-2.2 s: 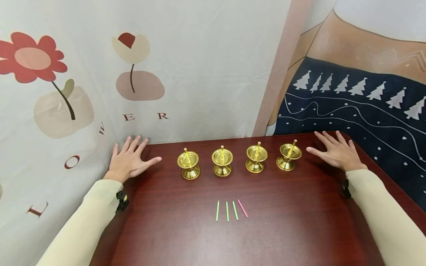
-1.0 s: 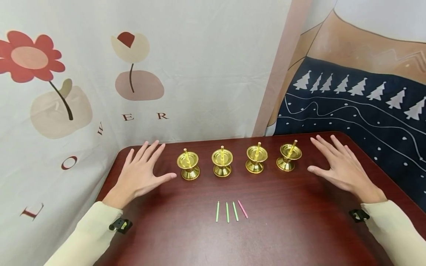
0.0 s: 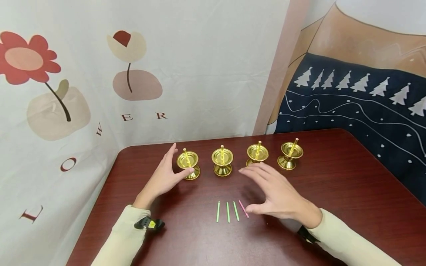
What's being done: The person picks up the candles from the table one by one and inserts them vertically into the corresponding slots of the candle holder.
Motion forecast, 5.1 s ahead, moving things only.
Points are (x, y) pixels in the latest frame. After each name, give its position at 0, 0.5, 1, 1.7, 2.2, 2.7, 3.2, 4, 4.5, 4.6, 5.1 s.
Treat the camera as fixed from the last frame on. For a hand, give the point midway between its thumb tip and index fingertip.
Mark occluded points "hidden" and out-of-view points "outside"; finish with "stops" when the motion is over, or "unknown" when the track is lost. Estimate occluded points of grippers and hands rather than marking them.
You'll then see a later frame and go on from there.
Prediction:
thin green candle: (218, 211) (218, 211) (218, 211) (217, 208) (216, 209) (216, 207) (215, 208) (202, 186) (196, 166) (194, 163) (188, 146)
right hand: (236, 189) (219, 201) (213, 213) (213, 213) (213, 212) (215, 211) (217, 207) (203, 192) (194, 172) (191, 169) (183, 152)

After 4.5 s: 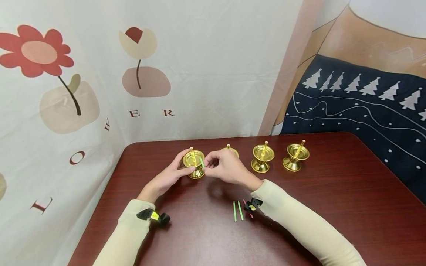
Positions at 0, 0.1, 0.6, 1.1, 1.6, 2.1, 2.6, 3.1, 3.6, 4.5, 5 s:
thin green candle: (202, 164) (200, 161) (195, 144) (194, 142) (192, 140) stops
left hand: (187, 159) (187, 158) (187, 159) (187, 159) (187, 159) (187, 159) (187, 159) (187, 158) (187, 159) (187, 161) (182, 175)
right hand: (200, 170) (197, 167) (190, 149) unknown

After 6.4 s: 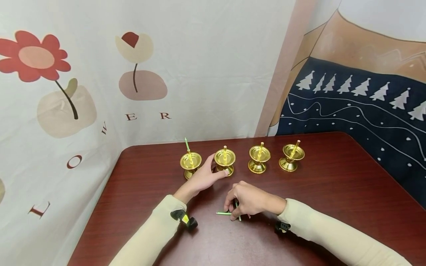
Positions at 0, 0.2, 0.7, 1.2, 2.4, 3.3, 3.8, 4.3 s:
thin green candle: (224, 214) (224, 215) (224, 216) (225, 214) (224, 145) (223, 140) stops
right hand: (223, 218) (223, 217) (223, 215) (225, 211) (220, 149) (217, 145) stops

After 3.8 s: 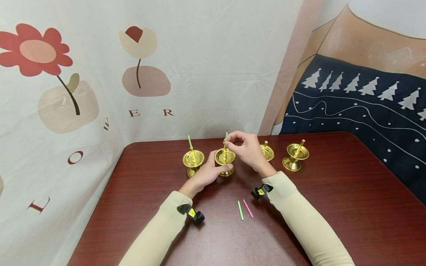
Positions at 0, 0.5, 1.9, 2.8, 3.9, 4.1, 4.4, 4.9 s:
right hand: (220, 143) (220, 143) (220, 144) (219, 144) (229, 153) (236, 166) (238, 192) (236, 214)

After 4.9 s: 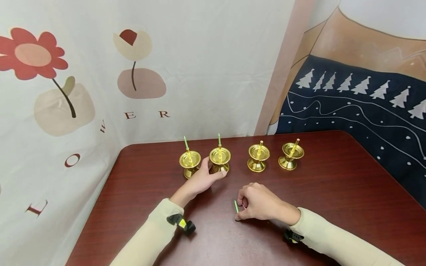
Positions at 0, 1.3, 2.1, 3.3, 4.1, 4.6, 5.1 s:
thin green candle: (237, 208) (233, 214) (233, 216) (263, 143) (262, 135) stops
left hand: (213, 165) (246, 158) (252, 153) (249, 154) stops
right hand: (233, 213) (234, 217) (235, 215) (258, 150) (254, 140) stops

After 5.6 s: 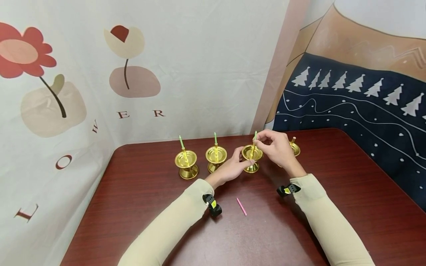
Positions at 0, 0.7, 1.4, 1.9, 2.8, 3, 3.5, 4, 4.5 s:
thin pink candle: (242, 207) (242, 207) (242, 207) (241, 205) (255, 205) (264, 200) (288, 161) (301, 141) (294, 142)
left hand: (244, 154) (243, 154) (239, 152) (239, 154) (243, 168) (247, 171) (253, 175) (264, 170) (273, 156)
right hand: (250, 141) (250, 144) (243, 174) (237, 210) (257, 207) (267, 203) (287, 168) (295, 146) (288, 147)

